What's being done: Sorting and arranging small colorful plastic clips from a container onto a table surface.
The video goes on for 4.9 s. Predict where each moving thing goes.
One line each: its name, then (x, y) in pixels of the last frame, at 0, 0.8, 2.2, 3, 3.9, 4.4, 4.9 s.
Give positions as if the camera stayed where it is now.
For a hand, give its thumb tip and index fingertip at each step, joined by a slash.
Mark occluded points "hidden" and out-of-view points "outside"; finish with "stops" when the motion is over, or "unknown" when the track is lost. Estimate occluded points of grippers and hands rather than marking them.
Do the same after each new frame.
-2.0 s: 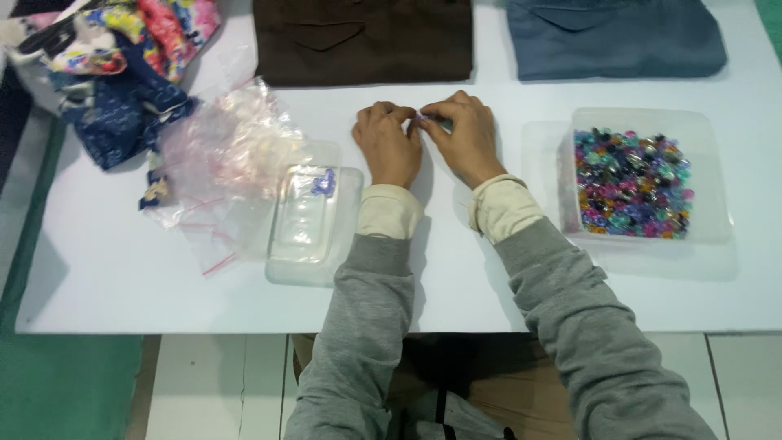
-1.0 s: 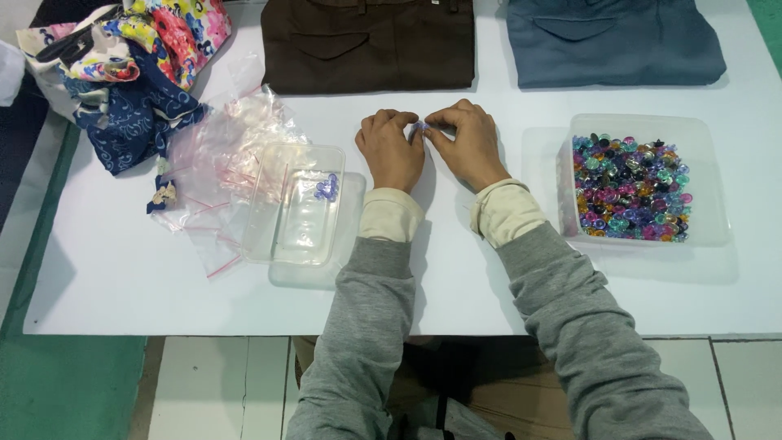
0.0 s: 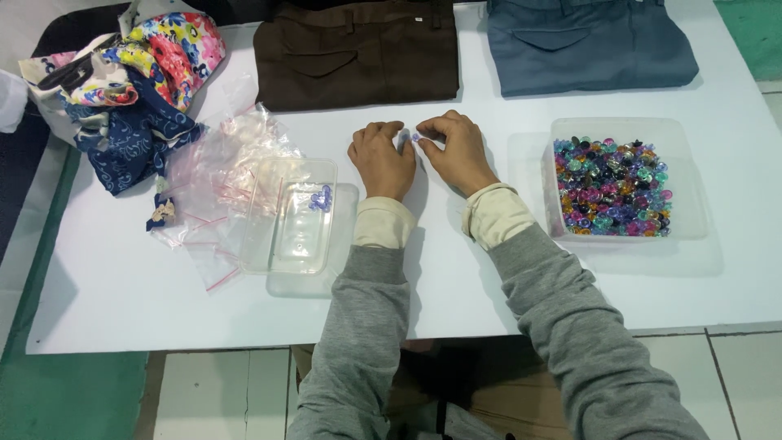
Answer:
translucent purple button: hidden hidden hidden (439, 158) (399, 153) (406, 151) (408, 151)
left hand: (407, 145)/(401, 130) (607, 211)/(614, 199) (630, 172)/(636, 170) (441, 161)/(441, 153) (402, 161)/(398, 147) (401, 154)/(402, 151) (407, 156)/(407, 153)
right hand: (422, 144)/(418, 132) (697, 224)/(686, 212) (653, 159)/(638, 173) (466, 161)/(463, 150) (424, 153)/(419, 145) stops

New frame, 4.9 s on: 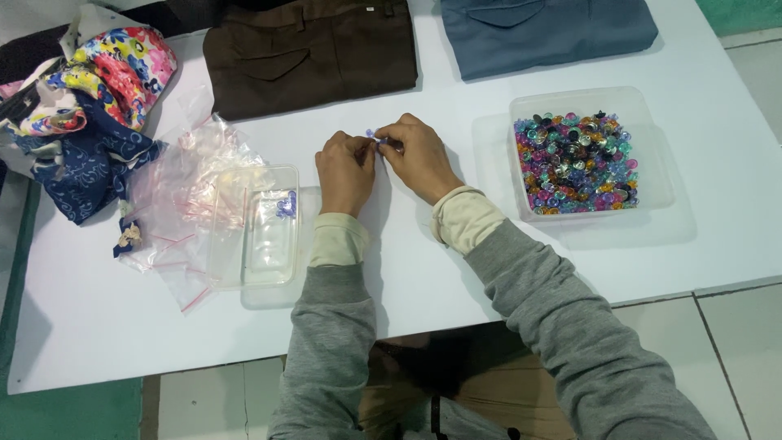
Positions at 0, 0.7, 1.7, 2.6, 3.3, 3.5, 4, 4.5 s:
left hand: (371, 149)/(371, 146) (367, 143)/(364, 144) (554, 167)/(560, 163) (577, 166)/(581, 161) (570, 147)/(573, 144) (580, 144)/(587, 138) (572, 146)/(584, 131) (591, 140)/(595, 128)
right hand: (384, 147)/(378, 137) (386, 149)/(381, 129) (633, 148)/(613, 147) (626, 152)/(618, 132) (608, 140)/(595, 129) (601, 146)/(589, 136) (592, 152)/(582, 137) (618, 143)/(622, 108)

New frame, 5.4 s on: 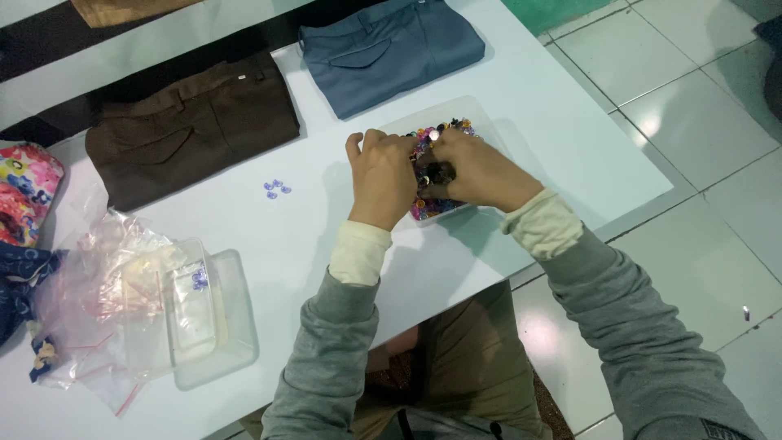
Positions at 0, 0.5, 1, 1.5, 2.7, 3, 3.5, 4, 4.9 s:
translucent purple button: hidden hidden hidden hidden hidden hidden (301, 209) (293, 209) (283, 202)
left hand: (398, 158)/(414, 150) (403, 186)/(411, 182) (397, 167)/(405, 159) (418, 149)/(423, 139) (323, 214)/(310, 217) (291, 234)/(282, 234) (284, 227)/(271, 215) (278, 221)/(279, 216) (271, 207)/(271, 208)
right hand: (422, 191)/(424, 164) (443, 169)/(439, 155) (439, 158)/(426, 157) (433, 153)/(422, 141) (340, 239)/(332, 228) (312, 236)/(305, 229) (295, 219)/(287, 208) (292, 214)/(286, 208) (284, 208)/(279, 202)

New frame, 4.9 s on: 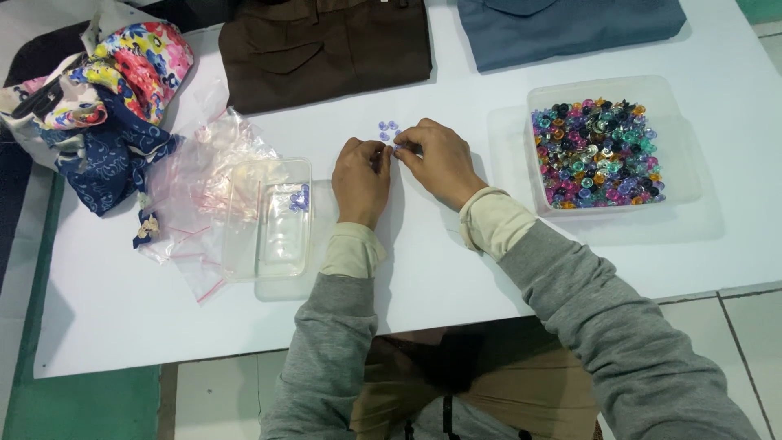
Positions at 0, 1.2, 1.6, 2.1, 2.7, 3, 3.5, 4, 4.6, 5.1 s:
left hand: (386, 148)/(384, 149) (379, 158)/(372, 132) (377, 152)/(378, 129) (374, 160)/(369, 136) (442, 189)/(443, 181) (537, 174)/(539, 157) (564, 149)/(567, 142) (566, 145)/(572, 141) (561, 148)/(570, 149) (574, 138)/(586, 129)
right hand: (402, 153)/(398, 145) (398, 153)/(403, 133) (399, 153)/(402, 133) (408, 156)/(411, 134) (486, 274)/(476, 248) (573, 280)/(555, 260) (617, 176)/(604, 164) (639, 135)/(629, 120) (647, 136)/(627, 135) (646, 140)/(629, 136)

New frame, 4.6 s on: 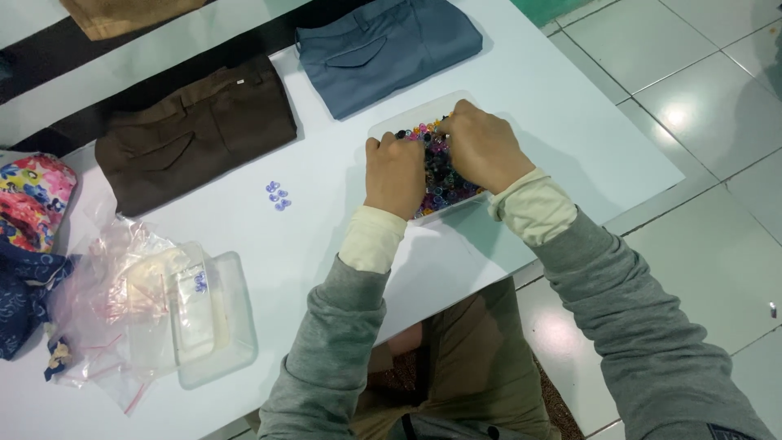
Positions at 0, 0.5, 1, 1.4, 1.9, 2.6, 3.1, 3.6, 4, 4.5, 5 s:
translucent purple button: hidden hidden hidden hidden hidden hidden hidden hidden (375, 153) (298, 214) (286, 212)
left hand: (406, 166)/(413, 164) (406, 156)/(413, 147) (384, 172)/(395, 161) (395, 161)/(397, 156) (394, 166)/(402, 159) (407, 142)/(405, 130) (401, 149)/(411, 134) (400, 146)/(409, 130) (357, 169)/(363, 156) (288, 227)/(282, 208) (279, 224)/(279, 218)
right hand: (460, 139)/(448, 142) (462, 142)/(451, 142) (413, 179)/(415, 168) (447, 145)/(442, 133) (443, 149)/(436, 147) (437, 150)/(434, 135) (441, 143)/(429, 145) (431, 132)/(419, 132) (383, 155)/(375, 148) (306, 213)/(296, 210) (294, 214)/(286, 211)

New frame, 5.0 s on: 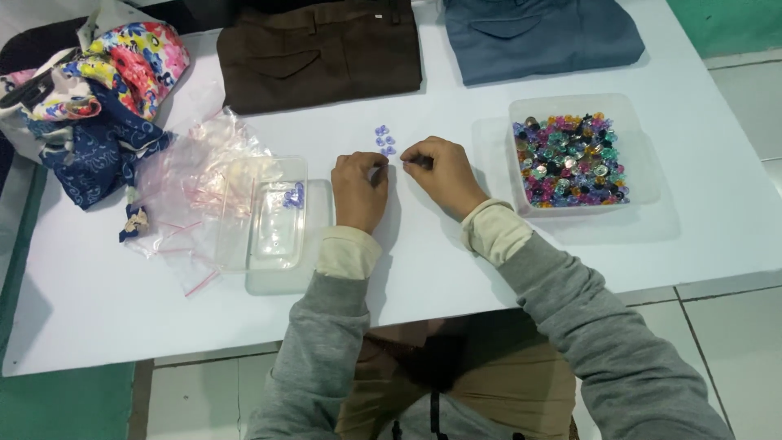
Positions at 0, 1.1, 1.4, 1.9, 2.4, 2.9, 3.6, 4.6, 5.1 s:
small clear zip bag: hidden hidden hidden hidden hidden hidden (219, 186) (161, 143) (318, 81)
left hand: (382, 171)/(386, 164) (382, 170)/(379, 162) (384, 171)/(380, 162) (379, 169)/(378, 158) (376, 168)/(380, 156) (373, 171)/(373, 160) (232, 209)/(221, 196) (148, 152)/(154, 150) (301, 109)/(308, 108)
right hand: (409, 165)/(402, 159) (402, 163)/(399, 157) (400, 165)/(397, 160) (396, 162)/(398, 160) (394, 159)/(399, 157) (398, 161)/(400, 157) (251, 191)/(246, 185) (161, 117)/(160, 126) (334, 63)/(332, 46)

